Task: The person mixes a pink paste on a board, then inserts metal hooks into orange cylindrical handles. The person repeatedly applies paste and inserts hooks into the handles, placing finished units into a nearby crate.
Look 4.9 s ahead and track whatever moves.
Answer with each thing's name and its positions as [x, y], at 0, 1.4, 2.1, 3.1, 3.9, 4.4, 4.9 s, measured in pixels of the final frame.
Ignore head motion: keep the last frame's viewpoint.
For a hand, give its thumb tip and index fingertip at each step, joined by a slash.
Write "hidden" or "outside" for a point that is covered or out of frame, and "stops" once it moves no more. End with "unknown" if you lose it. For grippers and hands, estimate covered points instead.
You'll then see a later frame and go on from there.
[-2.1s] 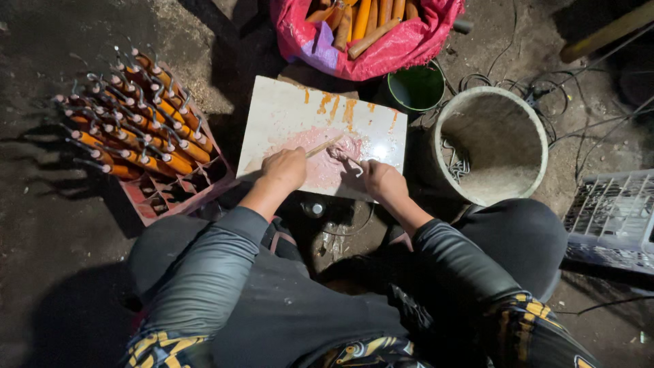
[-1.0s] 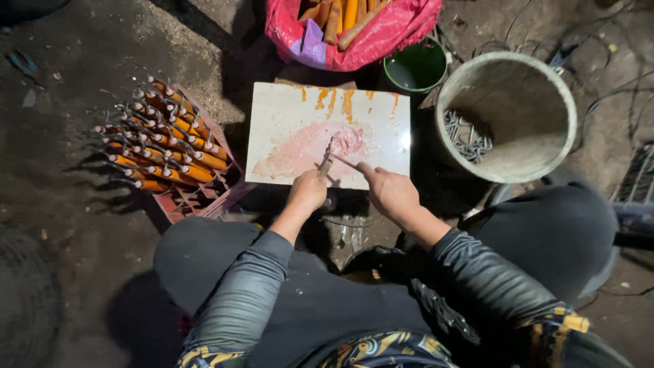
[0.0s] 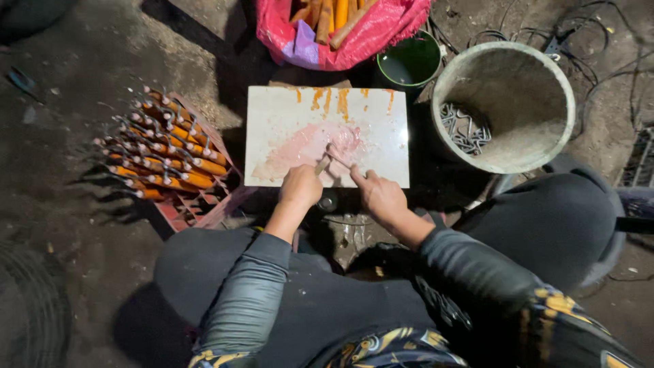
flat wooden stick: [322, 165] [323, 166] [324, 166] [321, 166] [300, 165] [281, 154] [286, 157]
wooden mixing spatula: [346, 165] [349, 163] [352, 162] [351, 164] [359, 158] [355, 153] [360, 147]
left hand: [314, 176]/[314, 177] [312, 178]/[314, 178] [313, 175]/[313, 175] [312, 178]/[312, 172] [292, 172]/[294, 163] [281, 172]/[277, 163] [284, 170]/[282, 165]
right hand: [367, 182]/[355, 162] [370, 184]/[358, 163] [367, 186]/[356, 166] [367, 190]/[358, 174] [376, 174]/[371, 160] [365, 171]/[361, 158] [372, 162]/[368, 153]

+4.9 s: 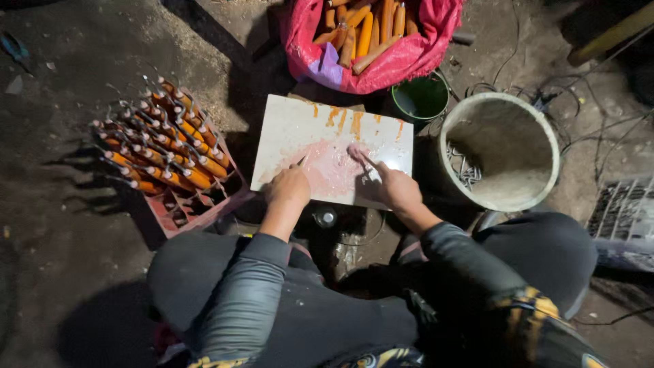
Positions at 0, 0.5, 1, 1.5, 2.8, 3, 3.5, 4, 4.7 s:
flat wooden stick: [300, 164] [305, 167] [313, 162] [316, 161] [315, 166] stops
wooden mixing spatula: [372, 164] [363, 170] [388, 160] [388, 162] [368, 171] [384, 169] [377, 165] [378, 170] [381, 172]
lump of pink paste: [357, 151] [348, 156] [367, 150] [375, 146] [352, 155] [359, 157] [354, 154] [356, 158] [359, 161]
left hand: [297, 176]/[294, 171] [301, 178]/[300, 176] [310, 173]/[307, 172] [314, 171]/[310, 172] [314, 179]/[310, 178] [312, 179]/[310, 177] [313, 177]/[309, 176] [310, 180]/[308, 178] [309, 186]/[311, 188]
right hand: [382, 179]/[379, 171] [382, 186]/[370, 170] [398, 179]/[392, 165] [393, 183]/[392, 175] [382, 192]/[370, 167] [390, 185]/[380, 168] [386, 183]/[376, 163] [385, 182]/[377, 165] [384, 188]/[373, 168]

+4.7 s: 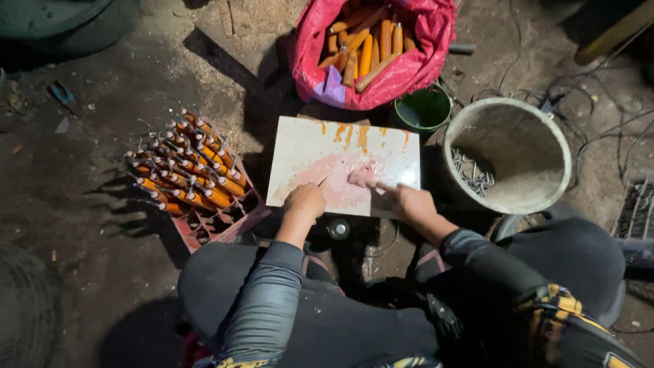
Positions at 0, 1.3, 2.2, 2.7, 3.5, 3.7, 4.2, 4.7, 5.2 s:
flat wooden stick: [320, 184] [333, 172] [328, 172] [333, 170] [317, 170] [312, 170] [307, 170] [301, 171] [292, 171]
wooden mixing spatula: [382, 186] [371, 190] [381, 197] [378, 172] [371, 183] [378, 195] [375, 178] [358, 194] [386, 183]
left hand: [314, 201]/[316, 203] [324, 188]/[325, 186] [324, 185]/[320, 180] [325, 188]/[320, 181] [317, 188]/[309, 179] [308, 188]/[303, 179] [304, 156]/[295, 138] [327, 144]/[319, 134] [349, 141]/[341, 148]
right hand: [386, 201]/[375, 183] [385, 205]/[373, 182] [379, 201]/[376, 188] [391, 195]/[382, 180] [372, 202]/[376, 191] [383, 206]/[377, 192] [383, 194]/[379, 184] [380, 204]/[375, 192] [384, 202]/[389, 192]

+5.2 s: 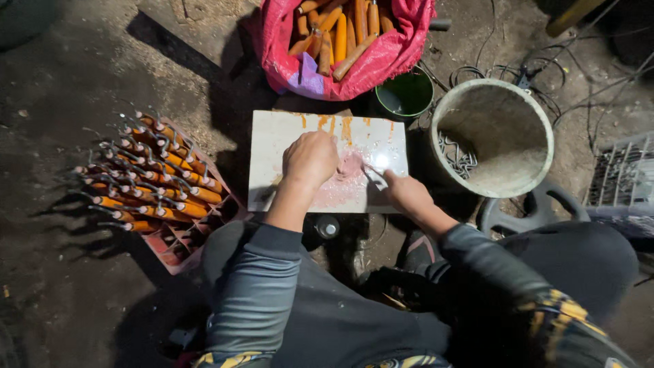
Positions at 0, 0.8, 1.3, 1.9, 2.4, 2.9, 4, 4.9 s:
flat wooden stick: [274, 184] [274, 184] [274, 184] [274, 184] [299, 165] [326, 177] [329, 188] [330, 191]
wooden mixing spatula: [376, 174] [369, 172] [351, 188] [379, 168] [368, 179] [364, 189] [364, 188] [369, 185]
left hand: [338, 138]/[328, 145] [350, 135]/[338, 153] [351, 137]/[341, 155] [343, 143]/[334, 151] [290, 175]/[282, 165] [308, 182]/[310, 175] [307, 196]/[306, 202] [314, 190]/[309, 191]
right hand: [376, 194]/[380, 183] [372, 197]/[377, 186] [370, 198]/[364, 186] [387, 191]/[386, 183] [382, 200]/[378, 187] [389, 199]/[383, 191] [380, 201]/[375, 191] [379, 203]/[379, 196]

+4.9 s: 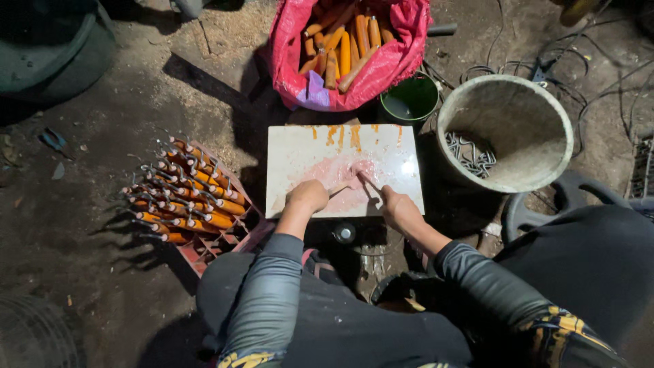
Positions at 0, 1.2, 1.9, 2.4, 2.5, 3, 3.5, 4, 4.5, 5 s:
flat wooden stick: [333, 192] [335, 190] [332, 196] [334, 193] [334, 191] [325, 186] [321, 169] [283, 193] hidden hidden
wooden mixing spatula: [373, 185] [362, 194] [361, 193] [367, 195] [369, 191] [366, 187] [383, 166] [355, 192] [389, 184] [379, 169]
left hand: [321, 193]/[317, 194] [323, 194]/[319, 196] [324, 198]/[322, 210] [331, 191]/[327, 204] [334, 189]/[326, 203] [325, 192]/[322, 203] [310, 182]/[310, 177] [310, 168]/[303, 152] [325, 150]/[319, 158] [326, 124]/[320, 140]
right hand: [384, 202]/[384, 196] [379, 205]/[376, 202] [376, 204]/[374, 202] [380, 209]/[378, 203] [383, 205]/[381, 201] [383, 208]/[380, 200] [388, 191]/[390, 184] [374, 194]/[371, 189] [390, 197]/[384, 181] [389, 194]/[392, 182]

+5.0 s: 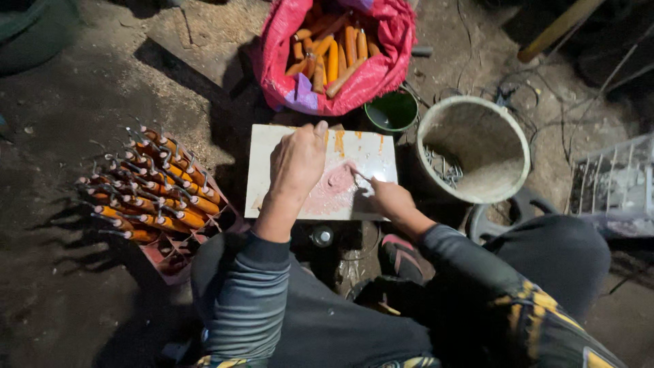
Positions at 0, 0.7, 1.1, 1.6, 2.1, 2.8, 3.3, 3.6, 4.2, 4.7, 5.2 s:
wooden mixing spatula: [365, 179] [385, 210] stops
dark stained rag: hidden hidden hidden hidden hidden hidden [507, 365] [626, 348] [548, 279] [592, 311] [572, 312]
left hand: [324, 129]/[316, 145] [334, 127]/[325, 126] [347, 126]/[340, 129] [376, 120]/[377, 128] [382, 99]/[393, 102] [443, 90]/[430, 104] [582, 157]/[576, 152] [552, 325]/[543, 316] [539, 168]/[538, 184] [590, 314]/[600, 291] [594, 229]/[619, 180]
right hand: [374, 203]/[375, 192] [378, 195]/[381, 192] [380, 130]/[378, 127] [385, 112]/[379, 112] [383, 127]/[383, 122] [481, 168]/[483, 145] [556, 350]/[558, 350] outside [587, 307]/[552, 300] [609, 280]/[564, 264] [597, 298]/[586, 270]

